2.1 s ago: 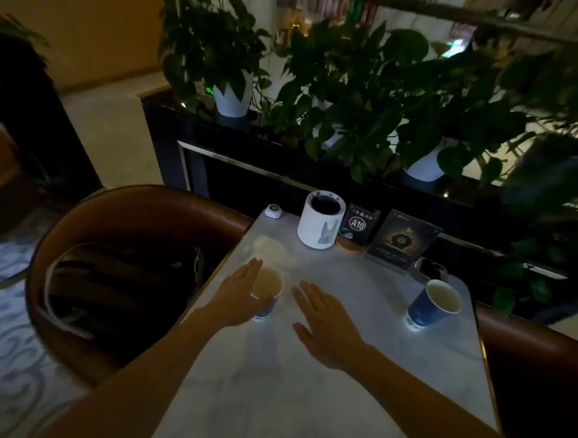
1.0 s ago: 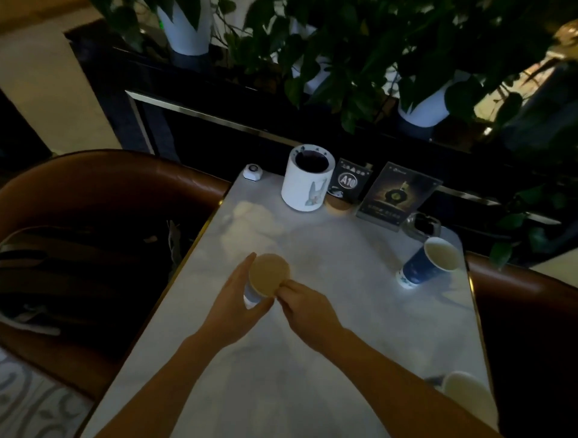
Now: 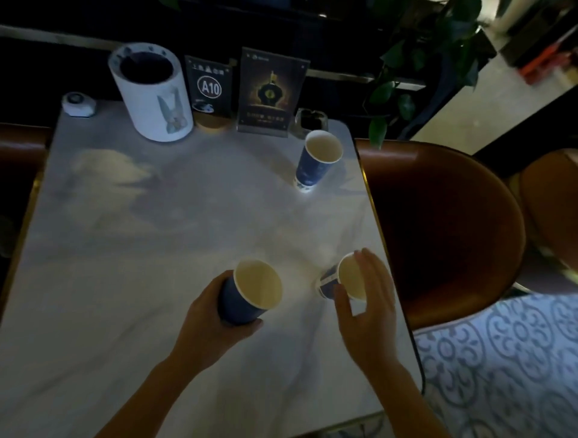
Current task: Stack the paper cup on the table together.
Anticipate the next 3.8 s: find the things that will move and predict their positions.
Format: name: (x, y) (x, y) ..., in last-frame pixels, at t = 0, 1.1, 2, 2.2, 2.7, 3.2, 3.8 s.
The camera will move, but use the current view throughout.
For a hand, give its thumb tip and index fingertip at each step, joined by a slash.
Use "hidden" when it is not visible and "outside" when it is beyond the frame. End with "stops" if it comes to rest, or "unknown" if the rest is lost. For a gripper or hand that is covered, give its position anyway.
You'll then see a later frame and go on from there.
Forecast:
blue paper cup: (248, 293) (235, 312) (243, 327) (246, 321) (250, 302) (226, 283) (223, 283)
blue paper cup: (343, 279) (303, 276) (257, 312) (259, 306) (263, 290) (238, 268) (235, 268)
blue paper cup: (316, 160) (316, 160) (316, 160) (316, 160) (316, 160) (309, 161) (310, 182)
left hand: (261, 325)/(244, 277) (249, 347)/(231, 291) (273, 364)/(259, 307) (275, 356)/(260, 300) (270, 332)/(254, 286) (244, 308)/(226, 270) (239, 308)/(220, 271)
right hand: (335, 284)/(359, 253) (342, 262)/(350, 232) (257, 301)/(265, 272) (249, 305)/(253, 268) (261, 264)/(259, 237) (298, 165)/(306, 150) (303, 196)/(311, 191)

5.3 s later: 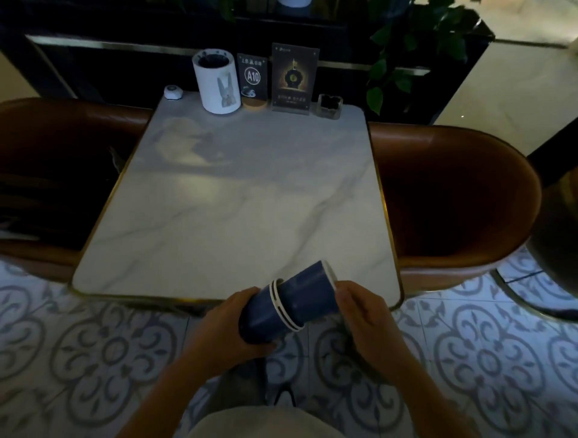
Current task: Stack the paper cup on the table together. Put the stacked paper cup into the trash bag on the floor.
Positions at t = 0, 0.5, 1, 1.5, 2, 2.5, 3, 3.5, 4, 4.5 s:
blue paper cup: (266, 315) (278, 382) outside outside outside (440, 392) (412, 367) (409, 370) stops
blue paper cup: (288, 304) (298, 372) outside outside outside (469, 421) (423, 379) (410, 370) stops
blue paper cup: (308, 292) (311, 374) outside outside outside (486, 425) (431, 382) (414, 369) (407, 370) (408, 370)
left hand: (282, 348)/(265, 287) (297, 423)/(279, 348) outside/(259, 414) (273, 421)/(275, 399) (412, 400)/(409, 404) (440, 384)/(425, 369) (422, 372)/(421, 371) (413, 360)/(409, 357) (400, 365)/(404, 362) (388, 374)/(388, 369)
right hand: (338, 290)/(330, 302) (307, 360)/(305, 325) outside/(265, 393) outside/(363, 420) outside (478, 410)/(483, 407) (421, 372)/(435, 377) (415, 370)/(423, 369) (417, 382)/(418, 371) (418, 387)/(416, 376)

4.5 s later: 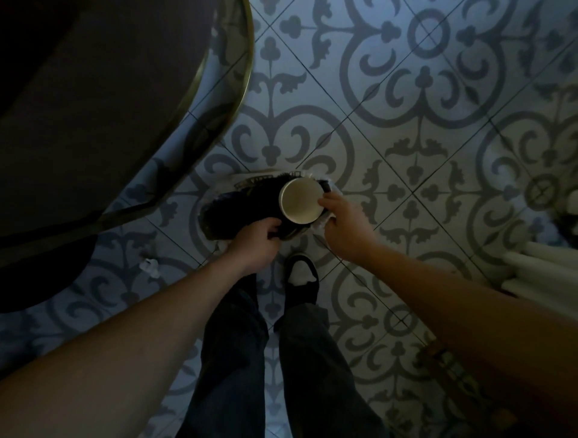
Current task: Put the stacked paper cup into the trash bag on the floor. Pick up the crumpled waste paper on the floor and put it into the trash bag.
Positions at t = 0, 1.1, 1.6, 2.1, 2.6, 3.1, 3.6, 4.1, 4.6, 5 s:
crumpled white paper: (150, 267) (150, 267) (150, 267) (150, 267) (150, 267) (151, 268) (150, 281) (139, 303) (133, 304) (140, 300)
left hand: (278, 237)/(279, 220) (191, 333)/(189, 316) (113, 428)/(109, 400) (112, 341)/(111, 324) (132, 286)/(130, 273) (126, 288)/(130, 289) (116, 283)/(140, 280) (100, 290)/(134, 276) (96, 292)/(137, 283) (96, 290)/(140, 282)
right hand: (328, 223)/(320, 198) (249, 306)/(237, 274) (195, 371)/(186, 336) (171, 297)/(158, 278) (151, 253)/(139, 254) (152, 265)/(151, 255) (143, 274)/(146, 268) (131, 296)/(130, 290) (121, 302)/(118, 296) (129, 298)/(131, 289)

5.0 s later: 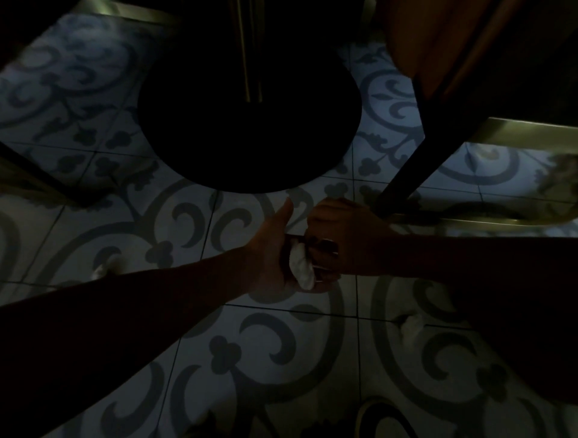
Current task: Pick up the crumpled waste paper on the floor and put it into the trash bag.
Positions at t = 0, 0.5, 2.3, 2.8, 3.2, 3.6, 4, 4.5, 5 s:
crumpled white paper: (302, 265) (294, 263) (299, 269) (293, 278) (297, 282) (272, 281) (212, 270) (70, 323) (15, 369)
small crumpled white paper: (412, 329) (412, 329) (385, 277) (311, 263) (301, 270) (275, 274) (215, 261) hidden hidden
crumpled white paper: (104, 270) (104, 270) (104, 270) (104, 270) (104, 270) (104, 270) (104, 270) (104, 270) (81, 284)
left hand: (293, 202)/(331, 247) (293, 207)/(327, 255) (306, 228)/(311, 260) (306, 239)/(319, 275) (312, 233)/(328, 270) (284, 233)/(294, 264) (221, 234)/(227, 261) (70, 291)/(80, 315) (6, 334)/(32, 350)
right hand: (307, 247)/(315, 242) (313, 242)/(316, 241) (368, 279)/(362, 268) (318, 262)/(311, 242) (315, 265)/(311, 266) (303, 269)/(283, 270) (258, 282)/(224, 268) (180, 280)/(153, 273) (115, 305)/(67, 293)

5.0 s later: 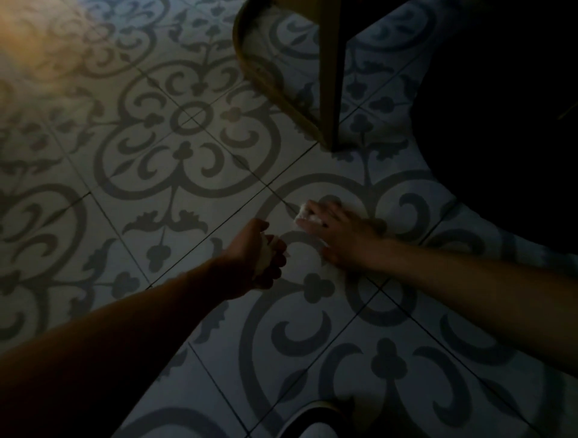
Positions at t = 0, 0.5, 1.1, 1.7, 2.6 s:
crumpled white paper: (263, 256) (306, 243) outside outside hidden
crumpled white paper: (308, 215) (368, 257) outside outside hidden
left hand: (268, 226)/(280, 251) (315, 214)/(321, 242) outside outside unknown
right hand: (321, 249)/(298, 217) (385, 271)/(370, 261) outside outside unknown

